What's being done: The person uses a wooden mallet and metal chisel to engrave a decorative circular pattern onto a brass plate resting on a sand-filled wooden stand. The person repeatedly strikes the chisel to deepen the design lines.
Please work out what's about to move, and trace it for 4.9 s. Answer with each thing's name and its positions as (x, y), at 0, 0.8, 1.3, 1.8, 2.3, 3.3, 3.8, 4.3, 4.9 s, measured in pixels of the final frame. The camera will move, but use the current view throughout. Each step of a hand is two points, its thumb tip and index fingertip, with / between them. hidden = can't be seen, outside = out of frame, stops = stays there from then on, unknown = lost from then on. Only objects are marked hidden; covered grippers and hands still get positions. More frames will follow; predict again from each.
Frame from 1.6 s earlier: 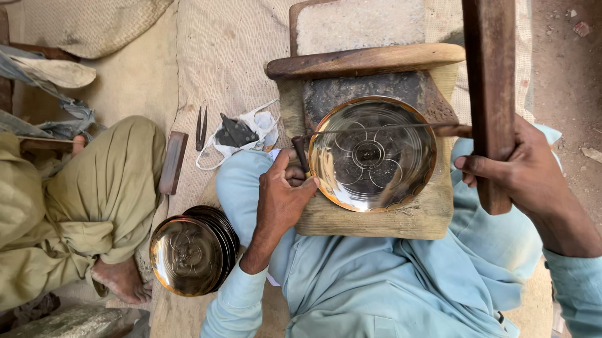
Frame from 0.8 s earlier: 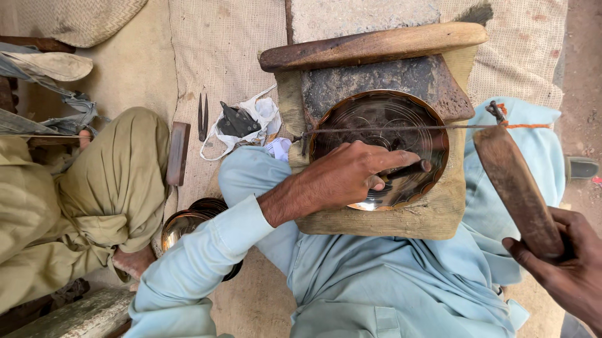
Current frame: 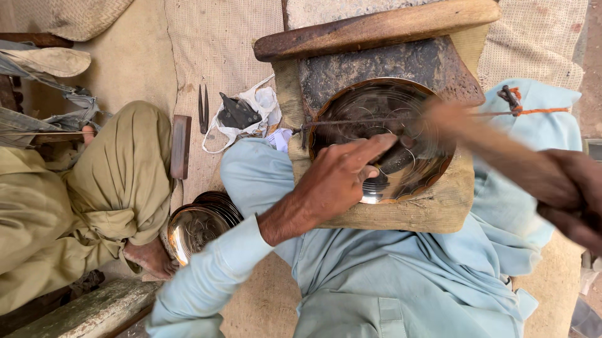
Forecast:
wooden mallet stick: (508, 158) (383, 109) (403, 98) (417, 100) (438, 123) (482, 113) (555, 167) (509, 171) (544, 139)
metal chisel: (388, 153) (338, 164) (350, 155) (357, 158) (361, 162) (385, 148) (424, 170) (413, 165) (405, 158)
left hand: (375, 168)/(397, 132) (359, 170)/(333, 154) (364, 172)/(345, 145) (366, 175)/(350, 145) (371, 174)/(353, 150) (382, 173)/(378, 136) (392, 180)/(433, 153) (409, 189)/(425, 151) (382, 175)/(413, 138)
right hand: (538, 206)/(541, 161) (480, 120)/(424, 74) (504, 114)/(447, 70) (511, 128)/(475, 77) (520, 137)/(469, 91) (536, 144)/(515, 102) (533, 219)/(555, 208) (524, 204)/(535, 190) (530, 207)/(538, 184)

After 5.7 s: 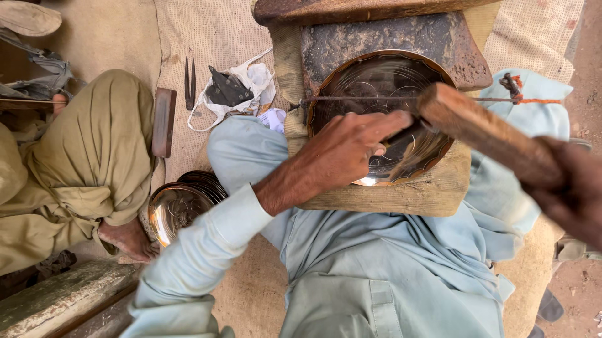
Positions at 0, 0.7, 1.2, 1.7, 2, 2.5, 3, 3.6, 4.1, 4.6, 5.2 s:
wooden mallet stick: (494, 137) (418, 72) (435, 51) (496, 124) (520, 140) (515, 149) (505, 126) (437, 48) (528, 50) (505, 159) (494, 182)
metal chisel: (403, 133) (341, 139) (358, 123) (382, 128) (406, 117) (423, 121) (412, 110) (350, 110) (393, 99) (429, 128) (425, 131)
left hand: (382, 150)/(417, 117) (363, 148)/(335, 127) (369, 147)/(355, 113) (385, 145)/(398, 102) (393, 142)/(418, 92) (390, 130)/(446, 105) (383, 129)/(423, 91) (363, 128)/(342, 94) (385, 127)/(394, 77) (389, 133)/(449, 108) (401, 138)/(461, 116)
right hand: (518, 188)/(523, 148) (500, 82)/(450, 23) (535, 77)/(491, 49) (535, 160)/(541, 125) (511, 193)/(545, 166) (505, 199)/(543, 169) (519, 173)/(544, 142) (561, 86)/(512, 32) (539, 128)/(539, 82) (504, 208)/(541, 174) (477, 219)/(528, 183)

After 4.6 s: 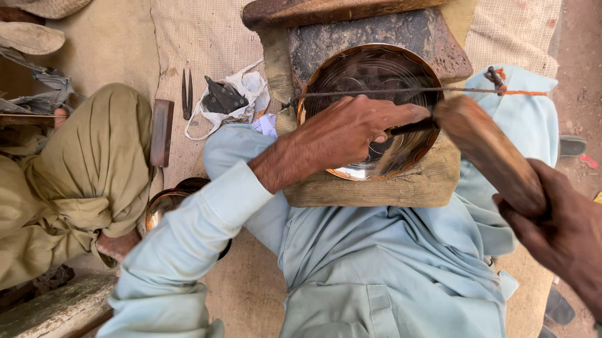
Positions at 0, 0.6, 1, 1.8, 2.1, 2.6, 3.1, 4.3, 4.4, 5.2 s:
wooden mallet stick: (492, 156) (485, 179) (562, 128) (404, 75) (397, 91) (445, 65) (471, 113) (483, 180) (497, 164) (459, 75)
metal chisel: (414, 127) (409, 129) (400, 124) (337, 125) (337, 129) (363, 114) (366, 119) (411, 155) (383, 112) (366, 117)
left hand: (377, 134)/(431, 106) (388, 138)/(440, 112) (377, 137)/(415, 102) (353, 141)/(331, 113) (355, 140)/(333, 121) (368, 133)/(359, 95) (372, 134)/(374, 88) (376, 154)/(424, 152) (386, 133)/(411, 89) (368, 137)/(363, 100)
right hand: (496, 204)/(527, 168) (471, 217)/(516, 178) (496, 183)/(536, 152) (505, 87)/(441, 33) (495, 96)/(436, 49) (501, 105)/(484, 30) (521, 140)/(522, 89) (480, 222)/(513, 181) (490, 209)/(529, 166) (527, 94)/(493, 36)

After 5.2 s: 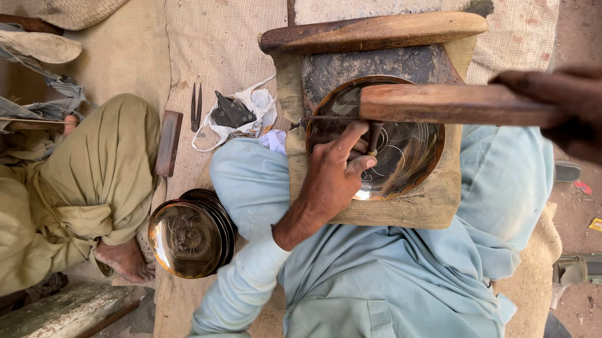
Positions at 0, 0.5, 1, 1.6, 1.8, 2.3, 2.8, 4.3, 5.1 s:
wooden mallet stick: (463, 104) (392, 95) (410, 62) (506, 132) (518, 172) (491, 198) (484, 118) (464, 113) (514, 110)
metal chisel: (374, 139) (344, 152) (359, 144) (401, 141) (416, 153) (410, 165) (381, 142) (382, 142) (369, 139)
left hand: (376, 158)/(373, 123) (365, 164)/(345, 152) (373, 160)/(355, 129) (386, 165)/(401, 124) (392, 169)/(424, 133) (398, 170)/(436, 141) (384, 164)/(390, 124) (389, 158)/(380, 120) (381, 159)/(368, 126)
right hand: (526, 127)/(496, 72) (506, 116)/(428, 69) (499, 113)/(453, 51) (516, 181)/(524, 124) (501, 225)/(526, 180) (489, 234)/(520, 197) (537, 158)/(521, 105) (527, 136)/(499, 77) (533, 162)/(539, 116)

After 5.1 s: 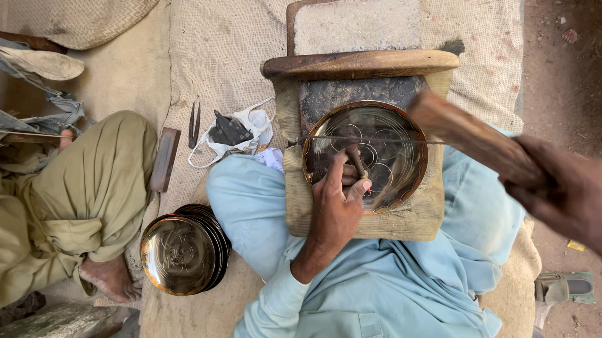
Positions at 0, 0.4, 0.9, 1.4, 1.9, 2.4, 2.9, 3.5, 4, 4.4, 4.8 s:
wooden mallet stick: (483, 141) (403, 107) (402, 134) (501, 148) (496, 196) (493, 137) (413, 142) (466, 141) (482, 235) (473, 242) (470, 237)
metal chisel: (357, 162) (355, 167) (357, 172) (395, 154) (416, 172) (395, 157) (357, 168) (380, 154) (422, 187) (421, 197) (420, 194)
left hand: (369, 181)/(357, 151) (368, 185)/(351, 158) (371, 186)/(351, 162) (389, 174)/(411, 138) (399, 185)/(431, 158) (386, 173)/(399, 139) (371, 172)/(350, 152) (384, 166)/(384, 141) (387, 185)/(436, 179) (382, 187)/(435, 192) (382, 189)/(438, 184)
right hand: (503, 187)/(504, 146) (482, 125)/(447, 81) (486, 132)/(446, 100) (507, 198)/(529, 163) (490, 238)/(524, 210) (521, 188)/(514, 142) (495, 156)/(445, 109) (541, 182)/(517, 127) (470, 265)/(507, 236) (458, 269)/(498, 248) (457, 268)/(499, 249)

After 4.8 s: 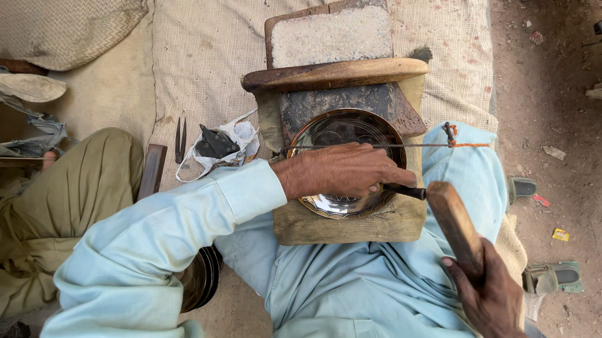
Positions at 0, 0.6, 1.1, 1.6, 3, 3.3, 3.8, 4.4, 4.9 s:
wooden mallet stick: (457, 230) (450, 165) (384, 125) (408, 125) (453, 183) (479, 217) (450, 245) (454, 237) (475, 132)
metal chisel: (404, 190) (371, 159) (337, 160) (352, 152) (376, 161) (400, 175) (403, 195) (406, 188) (375, 145)
left hand: (368, 187)/(420, 178) (368, 174)/(382, 145) (351, 176)/(336, 155) (363, 169)/(350, 137) (374, 175)/(392, 142) (378, 182)/(417, 162) (366, 190)/(416, 191) (376, 177)/(429, 183) (365, 163)/(379, 129)
right hand: (447, 261)/(485, 240) (489, 212)/(487, 170) (470, 143)/(430, 100) (477, 156)/(446, 104) (477, 224)/(497, 186) (452, 261)/(488, 225) (436, 272)/(471, 240) (439, 264)/(473, 243) (488, 204)/(491, 153)

